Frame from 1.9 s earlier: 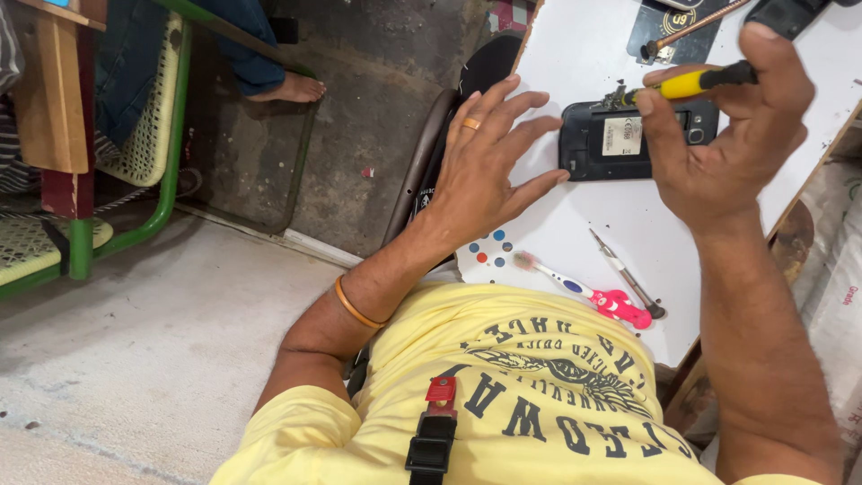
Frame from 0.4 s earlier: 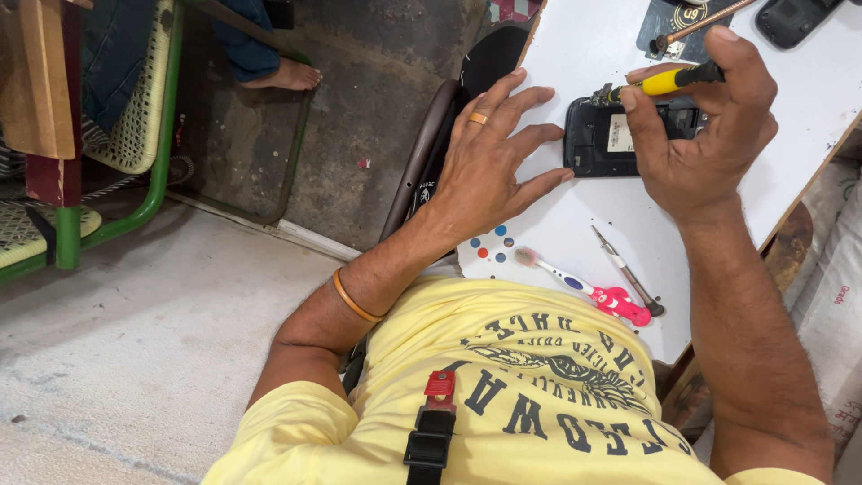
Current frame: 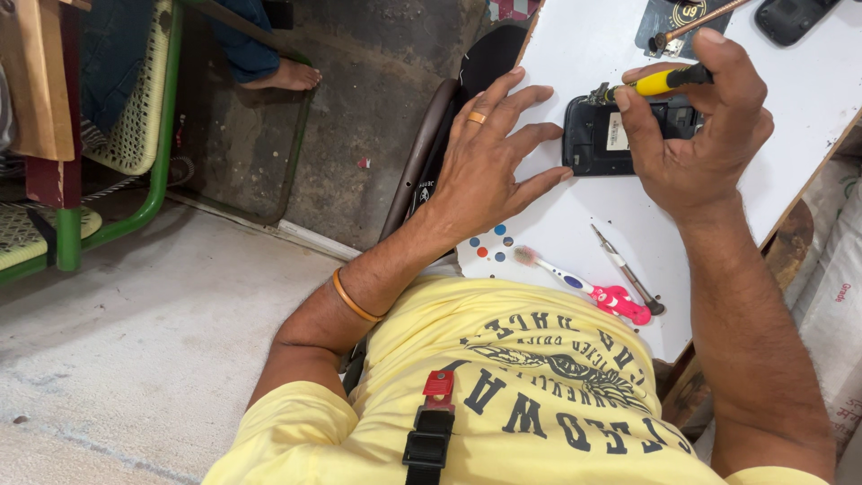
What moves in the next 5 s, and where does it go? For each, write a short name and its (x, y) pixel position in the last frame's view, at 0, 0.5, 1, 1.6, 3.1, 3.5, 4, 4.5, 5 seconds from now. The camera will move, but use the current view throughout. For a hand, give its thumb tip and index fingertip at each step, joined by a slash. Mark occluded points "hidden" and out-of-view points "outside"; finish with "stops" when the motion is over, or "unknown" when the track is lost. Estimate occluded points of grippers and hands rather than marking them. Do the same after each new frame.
yellow and black screwdriver: (653, 84) (649, 82) (642, 55) (630, 56) (621, 68) (706, 41) (663, 63) (687, 64) (669, 93)
left hand: (566, 180)/(555, 140) (566, 178)/(555, 141) (566, 177)/(555, 139) (565, 177)/(555, 139) (567, 174)/(555, 132) (568, 174)/(562, 128) (565, 163)/(561, 153) (561, 163)/(551, 157) (559, 165)/(548, 161)
right hand: (628, 85)/(699, 50) (621, 80)/(689, 43) (629, 74)/(680, 18) (620, 75)/(663, 21) (588, 83)/(655, 21) (668, 71)/outside (628, 82)/outside (646, 89)/outside (626, 113)/(745, 39)

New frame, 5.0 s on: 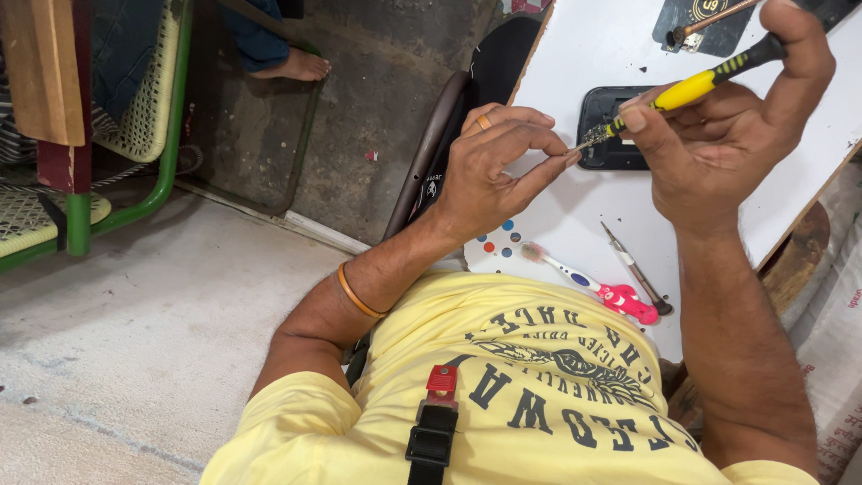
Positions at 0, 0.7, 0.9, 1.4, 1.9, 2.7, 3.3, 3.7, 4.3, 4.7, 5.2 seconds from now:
yellow and black screwdriver: (683, 92) (720, 84) (754, 62) (800, 35) (751, 57) (668, 93) (655, 98) (653, 99) (670, 88) (717, 69) (685, 79)
left hand: (568, 162)/(557, 158) (570, 156)/(555, 140) (586, 216)/(571, 191) (593, 484)/(625, 484) unknown
right hand: (639, 112)/(763, 37) (665, 99)/(825, 28) (702, 82)/(853, 20) (756, 72)/outside (709, 74)/outside (637, 96)/(731, 43) (624, 99)/(709, 59) (620, 102)/(701, 62) (640, 99)/(739, 42) (682, 84)/(798, 18) (655, 91)/(760, 17)

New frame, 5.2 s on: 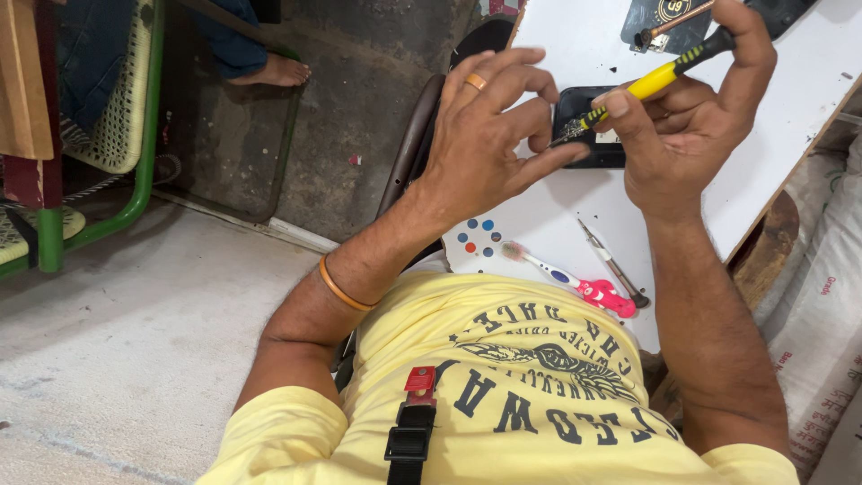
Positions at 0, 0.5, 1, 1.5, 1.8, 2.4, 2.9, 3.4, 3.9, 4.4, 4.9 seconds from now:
yellow and black screwdriver: (651, 84) (664, 74) (671, 82) (659, 96) (650, 103) (655, 94) (657, 90) (663, 89) (662, 90) (665, 88) (671, 84)
left hand: (577, 158)/(533, 150) (569, 170)/(551, 162) (567, 170)/(550, 161) (563, 162)/(553, 149) (553, 153)/(544, 145) (548, 153)/(548, 138) (558, 152)/(559, 143) (559, 148)/(568, 137) (560, 138)/(561, 128) (559, 145)/(570, 134) (569, 142)/(566, 132)
right hand: (622, 95)/(718, 23) (647, 92)/outside (646, 101)/outside (633, 119)/(721, 22) (620, 123)/(706, 42) (626, 112)/(717, 18) (631, 108)/(722, 11) (637, 106)/(727, 11) (634, 106)/(714, 21) (641, 106)/(720, 20) (649, 98)/(730, 8)

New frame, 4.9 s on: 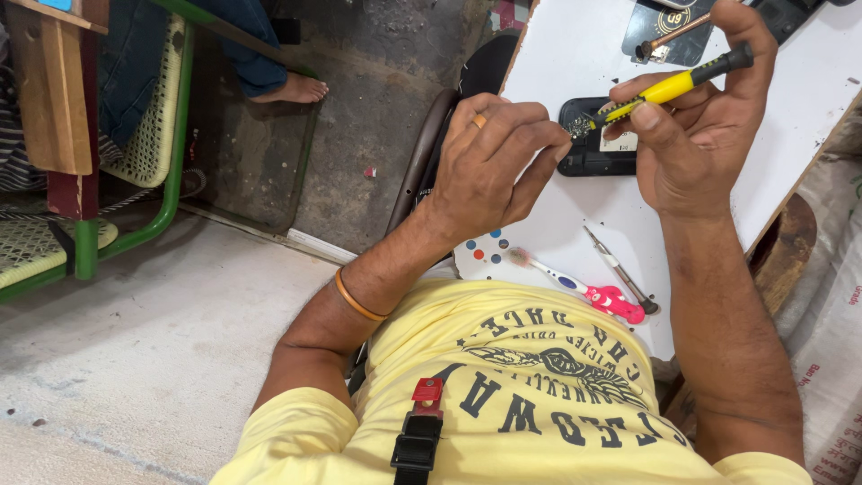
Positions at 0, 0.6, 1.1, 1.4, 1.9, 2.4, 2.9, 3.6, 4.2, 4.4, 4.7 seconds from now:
yellow and black screwdriver: (665, 89) (701, 55) (670, 83) (667, 85) (669, 82) (662, 87) (657, 89) (657, 91) (637, 94) (644, 86) (668, 71)
left hand: (563, 148)/(559, 138) (541, 150)/(531, 129) (543, 161)/(534, 147) (542, 159)/(530, 144) (549, 162)/(543, 155) (548, 159)/(536, 157) (547, 159)/(531, 161) (540, 163)/(514, 163) (547, 173)/(538, 152) (548, 173)/(544, 134) (558, 183)/(553, 101)
right hand: (642, 103)/(721, 14) (679, 75)/(775, 3) (641, 101)/(733, 13) (638, 104)/(736, 14) (643, 104)/(734, 18) (637, 110)/(728, 24) (629, 107)/(721, 29) (635, 98)/(721, 36) (618, 96)/(686, 38) (622, 92)/(700, 30) (638, 89)/(728, 24)

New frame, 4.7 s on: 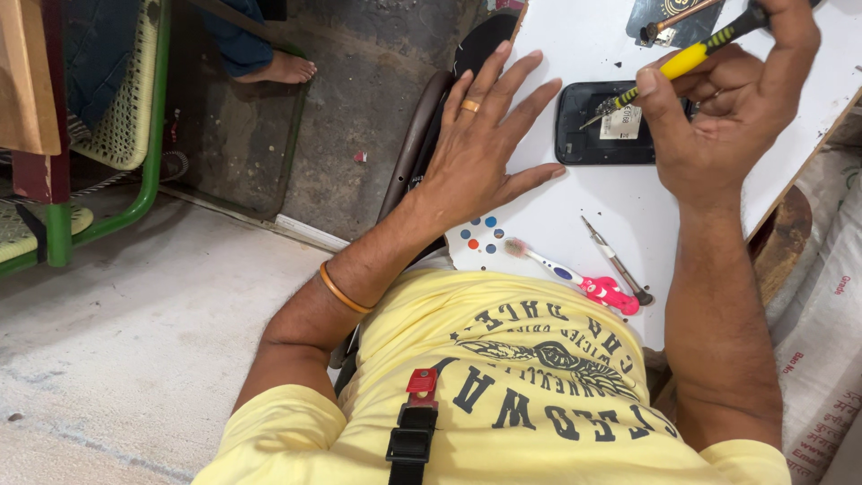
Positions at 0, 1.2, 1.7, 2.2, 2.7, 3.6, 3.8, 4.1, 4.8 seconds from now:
yellow and black screwdriver: (681, 62) (657, 70) (651, 72) (642, 80) (608, 115) (594, 135) (589, 134) (588, 129) (592, 125)
left hand: (560, 176)/(558, 90) (566, 187)/(575, 103) (567, 187)/(575, 103) (565, 188)/(573, 104) (564, 202)/(568, 120) (567, 205)/(568, 123) (567, 204)/(567, 120) stops
right hand: (649, 80)/(749, 14) (631, 82)/(716, 27) (625, 78)/(705, 27) (615, 85)/(693, 32) (585, 131)/(638, 74) (570, 147)/(606, 106) (566, 147)/(600, 105) (564, 141)/(597, 99) (565, 145)/(600, 98)

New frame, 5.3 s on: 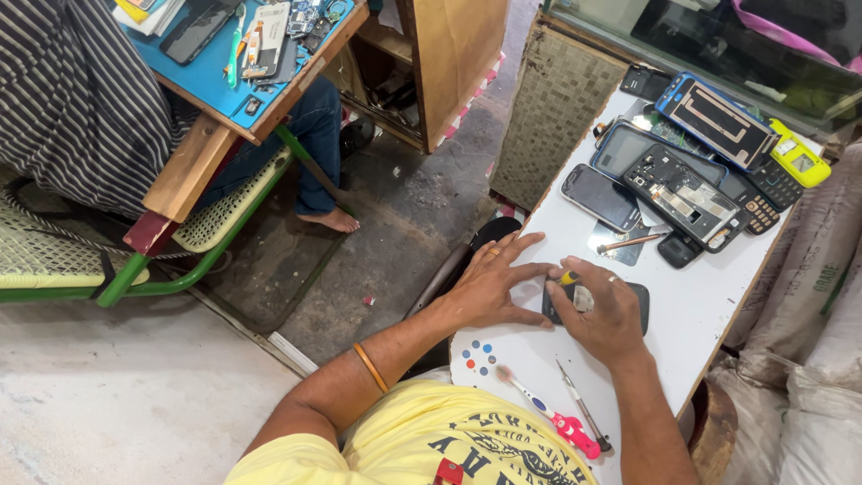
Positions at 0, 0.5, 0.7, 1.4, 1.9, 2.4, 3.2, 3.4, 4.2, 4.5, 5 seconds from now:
yellow and black screwdriver: (567, 279) (564, 276) (556, 284) (575, 281) (573, 285) (575, 281) (585, 273) (591, 274) (589, 269) (573, 275) (573, 278)
right hand: (553, 286)/(575, 260) (546, 280)/(570, 258) (546, 288)/(563, 269) (561, 283)/(584, 264) (560, 287)/(587, 267) (560, 285)/(589, 262) (570, 274)/(597, 256) (573, 274)/(603, 255) (566, 268)/(599, 247) (558, 287)/(583, 254) (555, 285)/(585, 257)

